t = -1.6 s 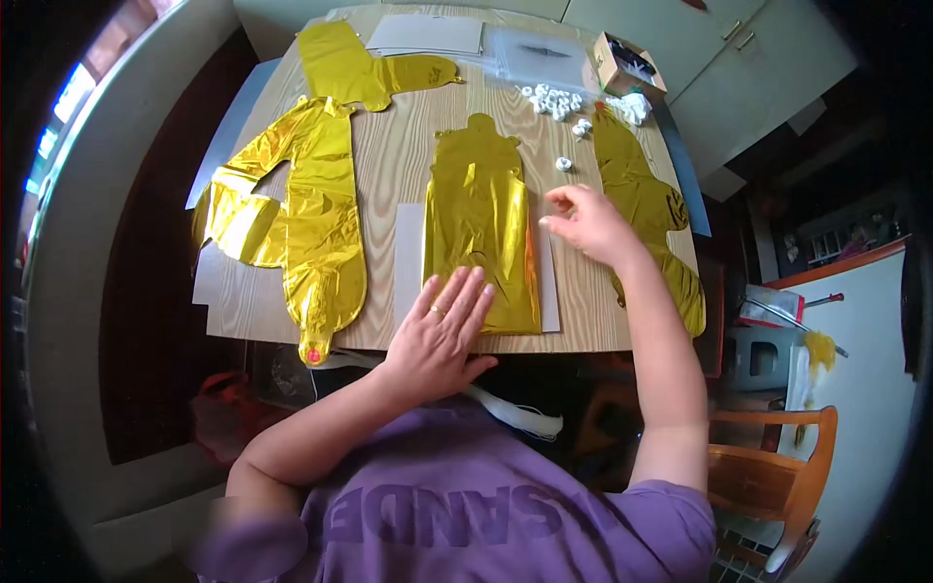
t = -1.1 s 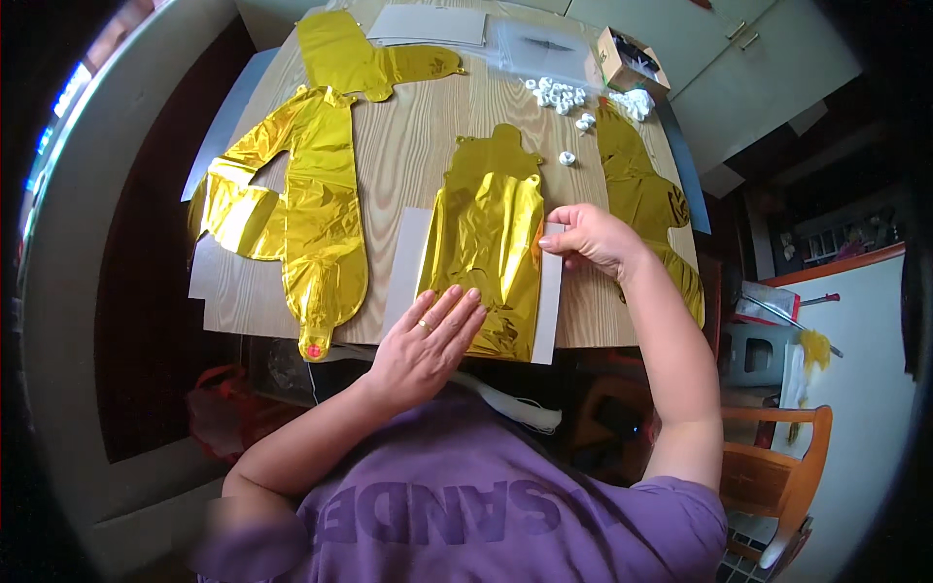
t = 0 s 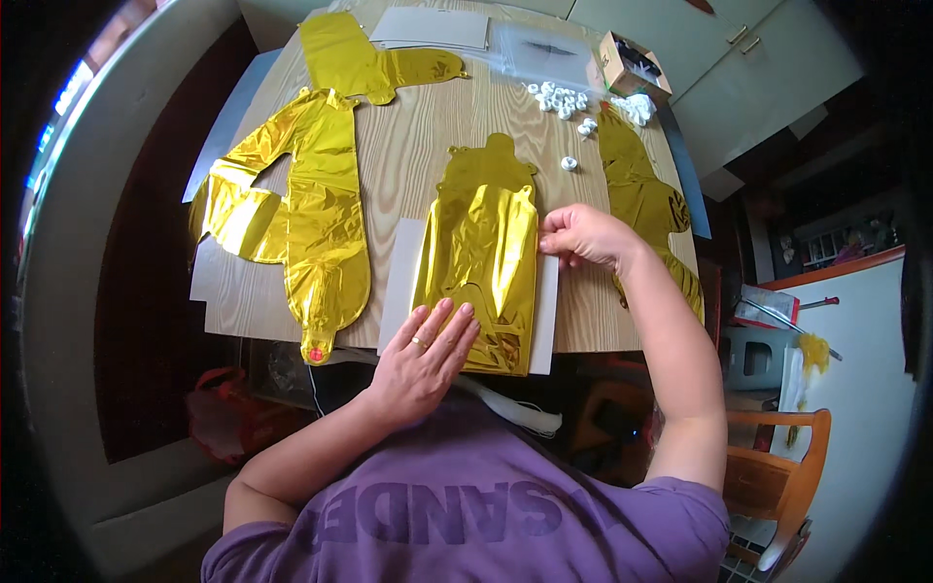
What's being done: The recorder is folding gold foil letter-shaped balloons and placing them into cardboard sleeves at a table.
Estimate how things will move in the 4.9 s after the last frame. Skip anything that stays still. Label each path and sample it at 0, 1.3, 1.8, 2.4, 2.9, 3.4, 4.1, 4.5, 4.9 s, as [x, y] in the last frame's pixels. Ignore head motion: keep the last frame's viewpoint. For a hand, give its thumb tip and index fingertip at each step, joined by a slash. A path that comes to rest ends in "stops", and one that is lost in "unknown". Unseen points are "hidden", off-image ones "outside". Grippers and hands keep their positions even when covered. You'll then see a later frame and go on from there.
folded gold foil balloon: [477, 270] [491, 268] [498, 286] [464, 352] [470, 370] [475, 393] [489, 387] [497, 343] [489, 347]
grey-white cardboard sheet: [469, 296] [487, 324] [493, 342] [462, 414] [468, 432] [473, 442] [487, 404] [493, 359] [483, 359]
left hand: [452, 358]/[472, 324] [458, 353]/[468, 298] [463, 360]/[476, 298] [418, 378]/[386, 290] [403, 398]/[427, 348] [413, 407]/[423, 381] [417, 349]/[408, 354] [494, 352]/[512, 286] unknown
right hand: [537, 245]/[534, 244] [487, 400]/[486, 339] [561, 364]/[544, 356] [521, 435]/[510, 421] [528, 386]/[542, 330] [541, 412]/[541, 387] [547, 357]/[552, 354] [553, 299]/[569, 290] [545, 383]/[536, 381]

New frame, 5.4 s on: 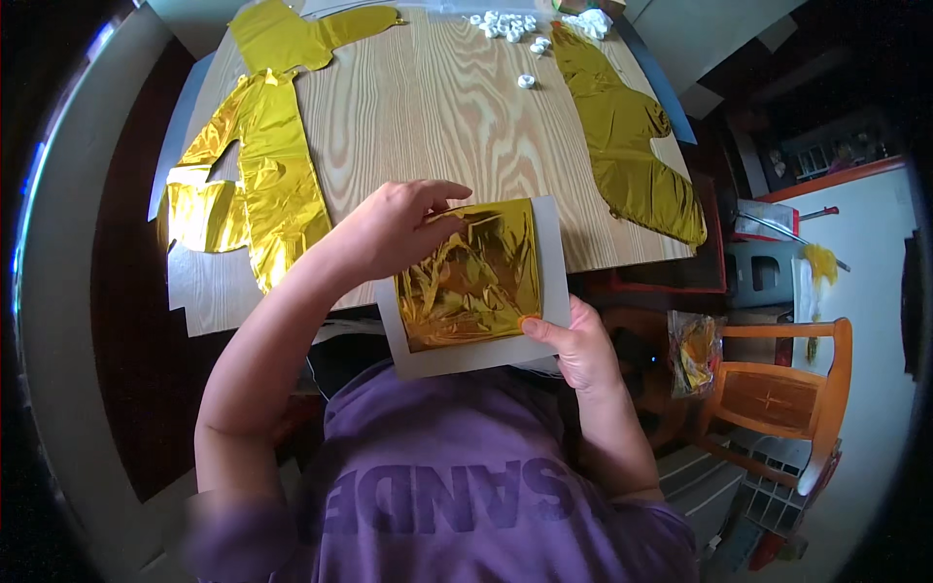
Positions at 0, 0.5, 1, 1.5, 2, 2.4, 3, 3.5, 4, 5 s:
folded gold foil balloon: [468, 275] [463, 246] [449, 225] [446, 227] [447, 230] [430, 232] [437, 232] [438, 228] [444, 224] [451, 227]
grey-white cardboard sheet: [472, 289] [468, 262] [454, 241] [450, 246] [450, 249] [443, 250] [450, 249] [446, 246] [450, 245] [580, 251]
left hand: [454, 218]/[463, 187] [450, 178]/[453, 153] [490, 260]/[479, 184] [471, 269]/[443, 187] [466, 276]/[435, 186] [434, 273]/[373, 179] [416, 222]/[398, 178] [430, 261]/[402, 190] [456, 252]/[433, 181] [460, 298]/[454, 215]
right hand: [526, 323]/[523, 298] [525, 289]/[538, 270] [510, 265]/[543, 216] [519, 268]/[549, 199] [437, 232]/[463, 166] [435, 240]/[456, 167] [438, 224]/[464, 157] [570, 267]/[582, 268] [530, 282]/[513, 288] [653, 289]/[640, 278]

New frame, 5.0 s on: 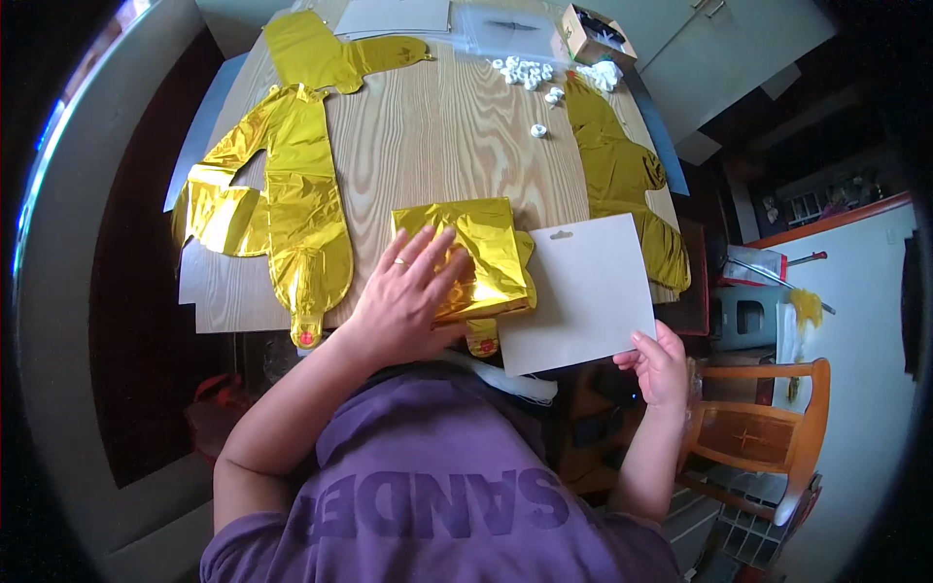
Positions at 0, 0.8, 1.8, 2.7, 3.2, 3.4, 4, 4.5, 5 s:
folded gold foil balloon: [462, 262] [446, 233] [445, 241] [461, 210] [455, 199] [455, 208] [446, 218] [446, 253] [443, 254]
grey-white cardboard sheet: [574, 293] [624, 164] [439, 255] stops
left hand: [464, 328]/[466, 252] [435, 275]/[447, 242] [433, 275]/[439, 238] [402, 223]/[427, 172] [412, 214]/[410, 195] [405, 222]/[386, 182] [392, 217]/[390, 206] [380, 224]/[383, 210] [414, 238]/[405, 201]
right hand: [637, 330]/[626, 320] [679, 230]/[673, 214] [518, 198]/[506, 185] [528, 159]/[517, 154] [476, 118]/[486, 124] [472, 127]/[472, 130] [497, 155]/[478, 144] [496, 277]/[481, 262] [490, 278]/[479, 264]

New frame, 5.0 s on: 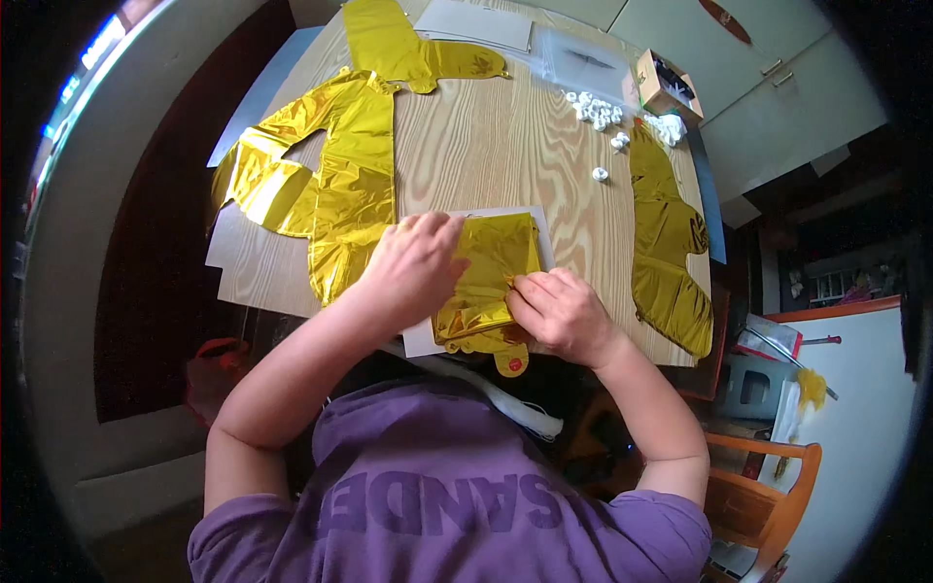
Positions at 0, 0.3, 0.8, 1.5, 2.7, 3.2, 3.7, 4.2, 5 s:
left hand: [462, 258]/[461, 218] [440, 226]/[444, 204] [449, 242]/[452, 205] [483, 287]/[465, 227] [474, 290]/[461, 236] [478, 279]/[465, 229] [480, 271]/[469, 220] [475, 261]/[466, 210] [471, 266]/[470, 212]
right hand: [527, 313]/[520, 296] [530, 322]/[519, 294] [468, 289]/[471, 232] [555, 227]/[546, 217] [663, 132]/[668, 136] [650, 162]/[652, 158] [553, 237]/[544, 224] [553, 232]/[546, 221] [550, 228]/[548, 223]

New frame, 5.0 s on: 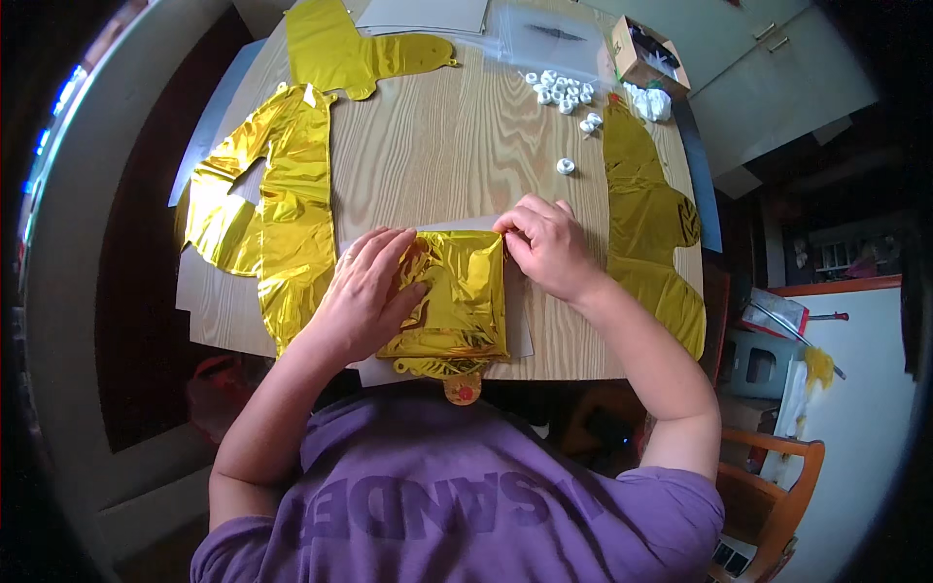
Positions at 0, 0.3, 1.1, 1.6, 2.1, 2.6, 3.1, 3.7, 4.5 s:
left hand: [416, 289]/[409, 231] [415, 291]/[410, 232] [414, 306]/[409, 237] [491, 330]/[451, 238] [492, 338]/[451, 237] unknown

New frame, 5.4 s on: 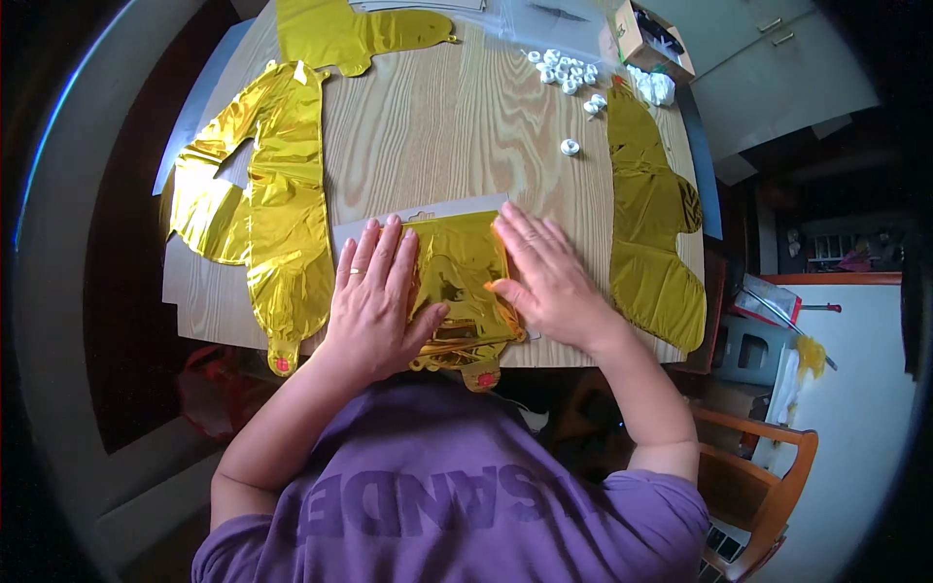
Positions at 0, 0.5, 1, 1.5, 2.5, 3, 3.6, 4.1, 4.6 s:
left hand: [436, 307]/[407, 234] [459, 283]/[457, 208] [472, 256]/[496, 213] [478, 250]/[494, 201] [462, 318]/[431, 233] [448, 314]/[400, 229] [477, 311]/[436, 228] [473, 307]/[419, 228] [357, 220]/[346, 178]
right hand: [496, 285]/[502, 218] [535, 351]/[536, 328] [519, 336]/[519, 314] [520, 338]/[520, 307] [454, 285]/[478, 209] [533, 235]/[545, 171] [462, 279]/[478, 204] [463, 282]/[479, 205] [455, 269]/[476, 197]

